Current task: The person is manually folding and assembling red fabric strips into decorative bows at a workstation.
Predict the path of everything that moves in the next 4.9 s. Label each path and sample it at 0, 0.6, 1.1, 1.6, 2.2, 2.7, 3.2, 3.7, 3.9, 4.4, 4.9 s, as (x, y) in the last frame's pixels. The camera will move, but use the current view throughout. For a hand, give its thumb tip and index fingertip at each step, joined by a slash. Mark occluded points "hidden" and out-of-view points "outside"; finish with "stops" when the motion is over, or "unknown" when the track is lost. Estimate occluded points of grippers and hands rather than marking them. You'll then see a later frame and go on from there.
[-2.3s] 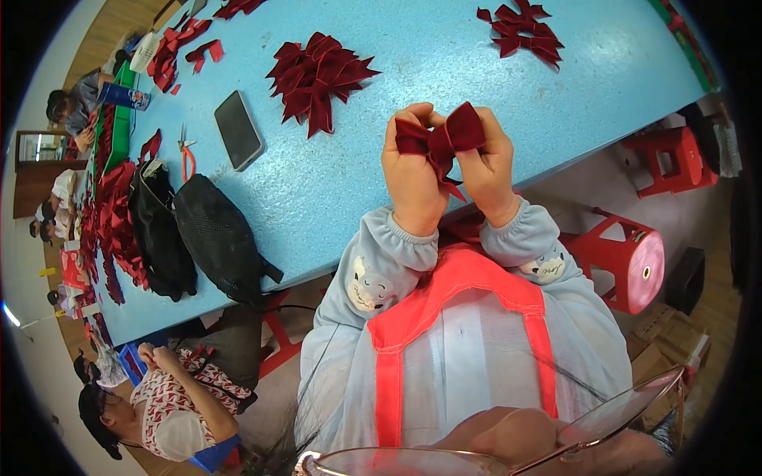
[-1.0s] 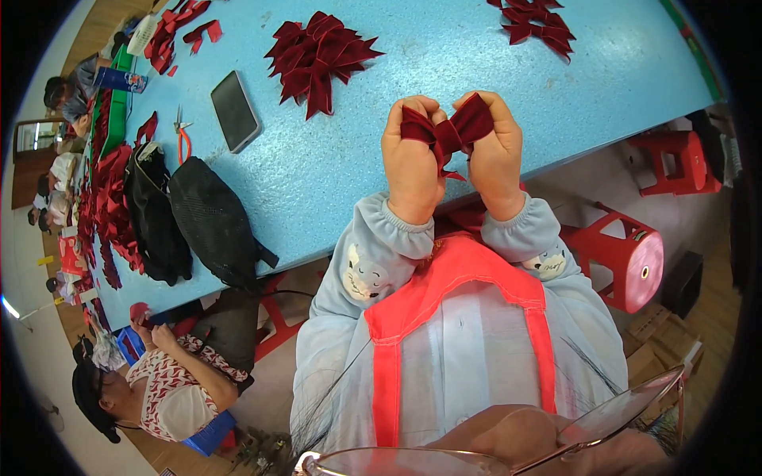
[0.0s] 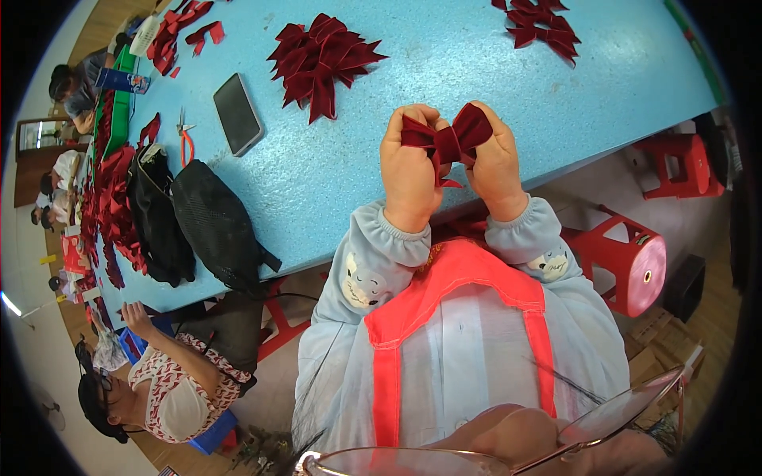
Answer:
dark red velvet ribbon bow: (446, 144) (444, 134) (438, 123) (445, 130) (448, 130) (449, 143) (447, 142) (447, 141) (447, 140) (439, 132) (437, 135)
left hand: (425, 116)/(433, 117) (421, 107)/(434, 112) (416, 109)/(424, 101) (417, 102)/(432, 106) (419, 102)/(429, 101) (422, 117)/(432, 116) (424, 136)/(424, 120) (420, 135)/(420, 117) (411, 118)/(415, 117) (417, 121)/(418, 108) (414, 122)/(413, 114)
right hand: (470, 117)/(463, 126) (464, 109)/(450, 105) (459, 102)/(441, 98) (481, 119)/(463, 100) (478, 120)/(463, 98) (487, 129)/(474, 111) (494, 127)/(480, 106) (484, 122)/(475, 107) (480, 120)/(471, 106) (467, 111)/(461, 105) (462, 117)/(454, 107)

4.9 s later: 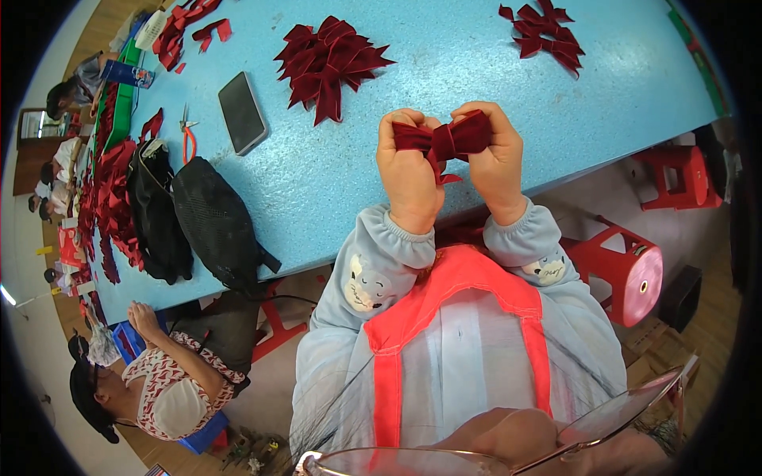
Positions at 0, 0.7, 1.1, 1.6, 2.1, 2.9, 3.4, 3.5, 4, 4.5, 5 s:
dark red velvet ribbon bow: (443, 142) (445, 156) (449, 160) (458, 134) (419, 121) (442, 143) (435, 133) (432, 133) (426, 128) (429, 134) (454, 153)
left hand: (421, 127)/(421, 120) (424, 127)/(427, 130) (428, 135)/(428, 136) (425, 154)/(425, 135) (407, 137)/(405, 129) (421, 154)/(432, 156) (419, 146)/(424, 140) (421, 146)/(420, 137) (416, 137)/(423, 134) (409, 137)/(409, 131) (437, 161)/(419, 147)
right hand: (468, 124)/(461, 114) (476, 132)/(465, 129) (480, 132)/(470, 130) (490, 117)/(483, 104) (486, 119)/(473, 91) (445, 115)/(432, 120) (451, 143)/(435, 118) (449, 140)/(435, 113) (467, 133)/(453, 99) (456, 140)/(447, 126) (471, 148)/(465, 143)

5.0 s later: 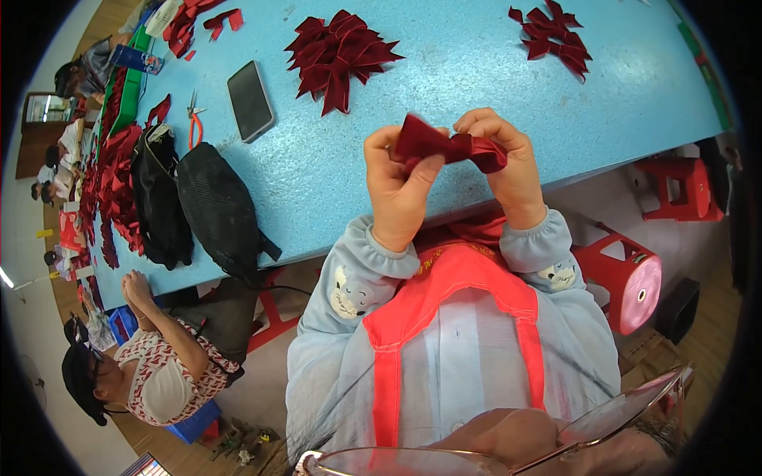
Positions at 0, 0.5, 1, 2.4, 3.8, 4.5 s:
dark red velvet ribbon bow: (458, 148) (452, 152) (451, 161) (450, 158) (446, 148) (490, 189)
left hand: (442, 154)/(424, 139) (447, 170)/(439, 153) (442, 175)/(447, 169) (449, 170)/(438, 156) (426, 149)/(435, 145) (437, 204)/(440, 186)
right hand: (475, 143)/(470, 138) (502, 149)/(499, 127) (476, 164)/(470, 152) (475, 165)/(471, 151) (471, 149)/(468, 131) (508, 190)/(515, 185)

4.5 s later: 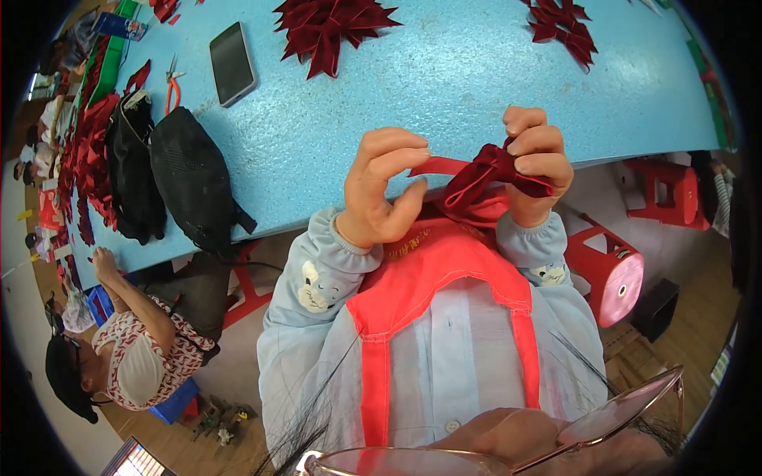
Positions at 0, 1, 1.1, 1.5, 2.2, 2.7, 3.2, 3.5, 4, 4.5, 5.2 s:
dark red velvet ribbon bow: (491, 165) (459, 125) (457, 125) (453, 131) (466, 179) (469, 187) (472, 192) (461, 193) (457, 194) (468, 158) (450, 132)
left hand: (430, 177)/(437, 158) (419, 126)/(423, 114) (420, 126)/(422, 112) (422, 130)/(420, 113) (451, 180)/(454, 159) (457, 202)/(451, 192) (462, 193)/(470, 174) (454, 183)/(463, 170) (460, 185)/(456, 170) (458, 163)/(465, 138) (443, 126)/(449, 107)
right hand: (509, 169)/(518, 164) (473, 124)/(476, 112) (472, 125)/(475, 112) (469, 129)/(472, 117) (472, 173)/(483, 163) (469, 197)/(492, 183) (472, 197)/(491, 187) (471, 189)/(480, 183) (480, 182)/(486, 172) (468, 146)/(488, 143) (468, 123)/(462, 104)

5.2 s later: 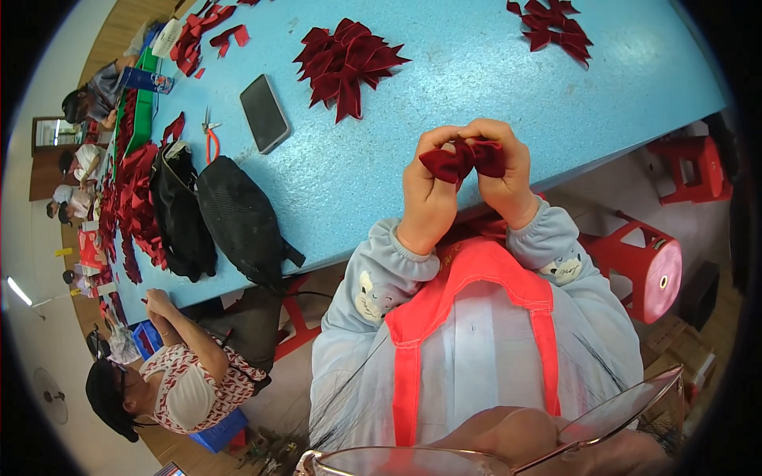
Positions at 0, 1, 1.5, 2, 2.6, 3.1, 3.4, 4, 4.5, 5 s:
dark red velvet ribbon bow: (464, 157) (448, 144) (441, 146) (440, 142) (441, 143) (433, 141) (433, 137) (431, 134) (437, 134) (437, 123)
left hand: (456, 153)/(460, 134) (423, 121)/(441, 130) (415, 123)/(436, 137) (402, 118)/(440, 139) (404, 108)/(436, 129) (390, 109)/(428, 144) (388, 108)/(417, 149) (395, 110)/(438, 129) (412, 111)/(437, 128) (413, 98)/(427, 126)
right hand: (479, 146)/(469, 130) (464, 117)/(458, 116) (462, 116)/(457, 114) (466, 124)/(461, 122) (468, 124)/(457, 131) (462, 117)/(453, 122) (463, 115)/(452, 123) (457, 111)/(442, 123) (457, 110)/(446, 119) (457, 108)/(441, 110)

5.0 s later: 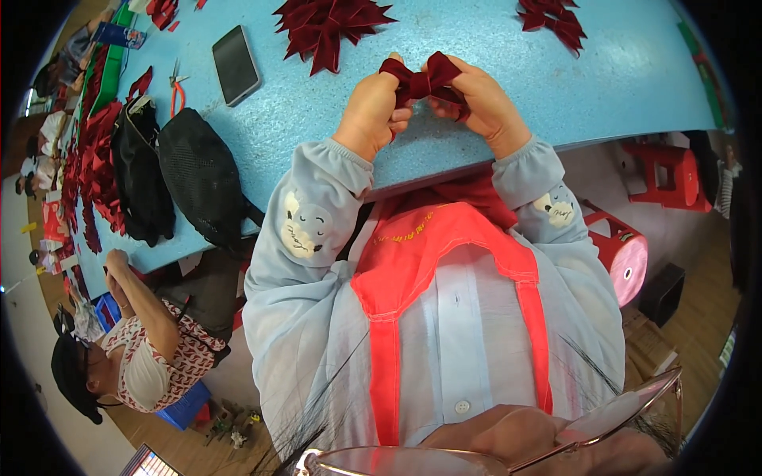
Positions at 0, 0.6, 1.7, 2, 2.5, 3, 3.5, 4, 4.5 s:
dark red velvet ribbon bow: (420, 84) (425, 83) (431, 87) (433, 87) (431, 92) (428, 94) (429, 89) (431, 89) (440, 91)
left hand: (398, 56)/(409, 86) (395, 54)/(424, 78) (419, 75)/(422, 80) (418, 72)/(428, 78) (394, 60)/(432, 80) (388, 64)/(424, 84) (387, 58)/(421, 80) (393, 58)/(421, 80) (420, 96)/(430, 81)
right hand: (443, 72)/(425, 72) (451, 72)/(439, 63) (462, 73)/(457, 70) (468, 70)/(460, 68) (462, 70)/(457, 77) (457, 74)/(454, 80) (457, 73)/(455, 77) (462, 72)/(451, 69) (461, 71)/(452, 56)

